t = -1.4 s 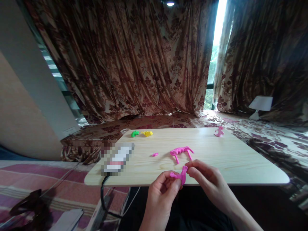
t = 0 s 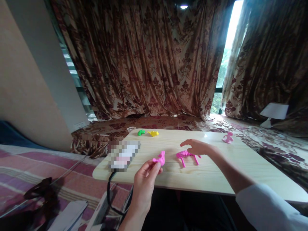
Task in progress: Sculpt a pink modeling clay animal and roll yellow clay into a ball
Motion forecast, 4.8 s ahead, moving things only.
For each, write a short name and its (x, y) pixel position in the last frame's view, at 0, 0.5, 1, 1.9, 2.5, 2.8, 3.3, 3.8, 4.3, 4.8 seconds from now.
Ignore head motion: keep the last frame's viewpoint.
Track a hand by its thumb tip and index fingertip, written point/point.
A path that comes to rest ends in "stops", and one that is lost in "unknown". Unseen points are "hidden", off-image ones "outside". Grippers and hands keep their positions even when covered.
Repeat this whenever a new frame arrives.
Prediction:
pink clay animal head: (161, 159) (165, 154) (168, 155) (169, 154) (171, 157) (171, 158) (172, 158) stops
pink four-legged clay animal body: (188, 155) (185, 156) (181, 160) (183, 163) (184, 164) (183, 164) (185, 164) (186, 164) stops
left hand: (162, 163)/(160, 160) (165, 158)/(164, 156) (170, 160)/(168, 157) (169, 160)/(167, 157) (168, 163)/(170, 159) (167, 163)/(169, 156) (169, 164)/(171, 156) (174, 167)/(175, 155) (175, 167)/(176, 156) (175, 169)/(175, 157)
right hand: (189, 149)/(180, 147) (186, 158)/(182, 153) (183, 165)/(177, 158) (181, 166)/(176, 162) (180, 167)/(175, 164) (180, 167)/(176, 165) (180, 165)/(176, 164) (182, 166)/(178, 167) (181, 166)/(177, 164) (183, 169)/(178, 168)

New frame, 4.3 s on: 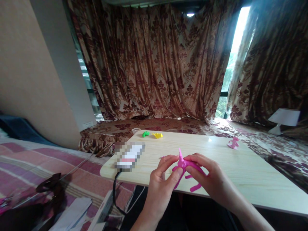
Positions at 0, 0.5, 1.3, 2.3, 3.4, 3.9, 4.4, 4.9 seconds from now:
pink clay animal head: (181, 161) (180, 161) (183, 161) (188, 145) (189, 146) (190, 149) (191, 151) (192, 154)
pink four-legged clay animal body: (192, 167) (193, 168) (193, 168) (195, 158) (192, 168) (195, 175) (197, 176) (197, 179)
left hand: (181, 169)/(182, 158) (181, 170)/(180, 159) (182, 169)/(182, 162) (182, 163)/(184, 153) (188, 160)/(190, 151) (188, 151)/(188, 150) stops
right hand: (187, 168)/(183, 165) (189, 171)/(184, 170) (189, 167)/(183, 163) (189, 153)/(192, 152) (193, 157)/(188, 150) (191, 161)/(189, 154) (193, 155)/(190, 157) (192, 157)/(189, 159)

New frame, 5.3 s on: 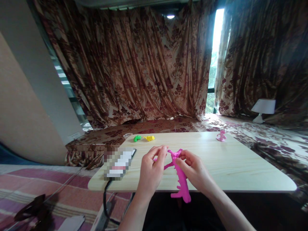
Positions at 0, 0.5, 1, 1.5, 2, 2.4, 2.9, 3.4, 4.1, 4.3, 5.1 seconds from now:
left hand: (168, 150)/(171, 149) (169, 151)/(172, 155) (171, 153)/(174, 156) (169, 153)/(171, 151) (174, 156)/(175, 154) (171, 154)/(173, 153) (174, 155)/(174, 155) (174, 156)/(175, 159) (173, 155)/(173, 159) (174, 154)/(172, 158) (172, 159)/(174, 157)

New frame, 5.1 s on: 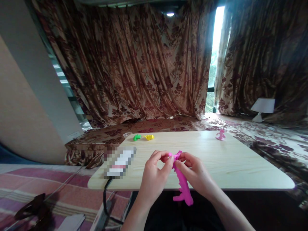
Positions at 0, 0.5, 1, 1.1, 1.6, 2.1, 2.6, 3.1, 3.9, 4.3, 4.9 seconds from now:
pink clay animal head: (176, 156) (174, 155) (179, 160) (181, 162) (181, 163) (179, 162) (179, 161) (176, 160) (170, 149) (166, 149) (160, 150)
pink four-legged clay animal body: (183, 182) (183, 183) (181, 196) (181, 197) (182, 198) (186, 198) (187, 196) (187, 186) (180, 154) (177, 153) (170, 155)
left hand: (172, 158)/(174, 156) (174, 163)/(176, 153) (177, 168)/(182, 162) (177, 170)/(183, 164) (177, 171)/(184, 165) (179, 170)/(181, 161) (180, 170)/(181, 162) (178, 166)/(177, 159) (163, 164)/(165, 163) (168, 164)/(169, 157) (159, 162)/(162, 159)
right hand: (176, 160)/(174, 163) (180, 158)/(175, 162) (186, 162)/(178, 154) (188, 166)/(180, 159) (189, 165)/(180, 155) (189, 149)/(183, 154) (188, 149)/(182, 152) (183, 154)/(182, 160) (181, 153)/(178, 153) (177, 152)/(173, 152) (170, 154)/(167, 154)

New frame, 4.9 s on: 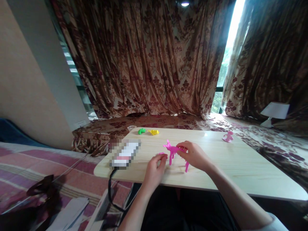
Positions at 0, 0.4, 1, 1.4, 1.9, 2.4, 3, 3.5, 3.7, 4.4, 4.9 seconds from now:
pink clay animal head: (168, 146) (168, 144) (183, 152) (183, 153) (183, 154) (185, 154) (186, 154) (185, 153) (184, 152) (180, 153) (178, 153)
pink four-legged clay animal body: (179, 151) (180, 151) (190, 161) (190, 161) (190, 162) (192, 162) (195, 162) (195, 163) (195, 163) (188, 160) (186, 160)
left hand: (166, 157)/(169, 155) (168, 151)/(169, 146) (185, 160)/(183, 155) (184, 161)/(183, 158) (182, 160)/(184, 160) (180, 161)/(183, 161) (176, 163)/(184, 156) (177, 162)/(185, 157) (177, 161)/(184, 158) (177, 161)/(178, 157) (176, 160)/(175, 156)
right hand: (178, 150)/(175, 150) (180, 151)/(176, 148) (193, 155)/(184, 154) (193, 156)/(185, 154) (194, 156)/(186, 154) (194, 157)/(187, 155) (196, 157)/(189, 155) (196, 158)/(188, 157) (195, 157)/(187, 157) (192, 158)/(186, 154) (190, 158)/(184, 155)

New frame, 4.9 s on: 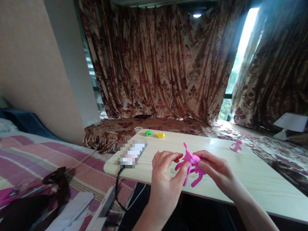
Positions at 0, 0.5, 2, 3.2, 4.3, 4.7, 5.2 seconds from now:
pink clay animal head: (188, 156) (186, 155) (187, 147) (181, 145) (185, 147) stops
pink four-legged clay animal body: (195, 164) (194, 164) (198, 155) (189, 153) (191, 159) stops
left hand: (186, 162)/(186, 158) (184, 162)/(186, 163) (177, 161)/(179, 157) (193, 173)/(193, 171) (192, 174)/(194, 169) (179, 159)/(179, 155) (182, 158)/(185, 156)
right hand: (199, 162)/(194, 158) (199, 162)/(193, 159) (197, 155)/(194, 151) (188, 152)/(187, 149) (199, 172)/(195, 169) (200, 157)/(195, 155) (192, 158)/(187, 157)

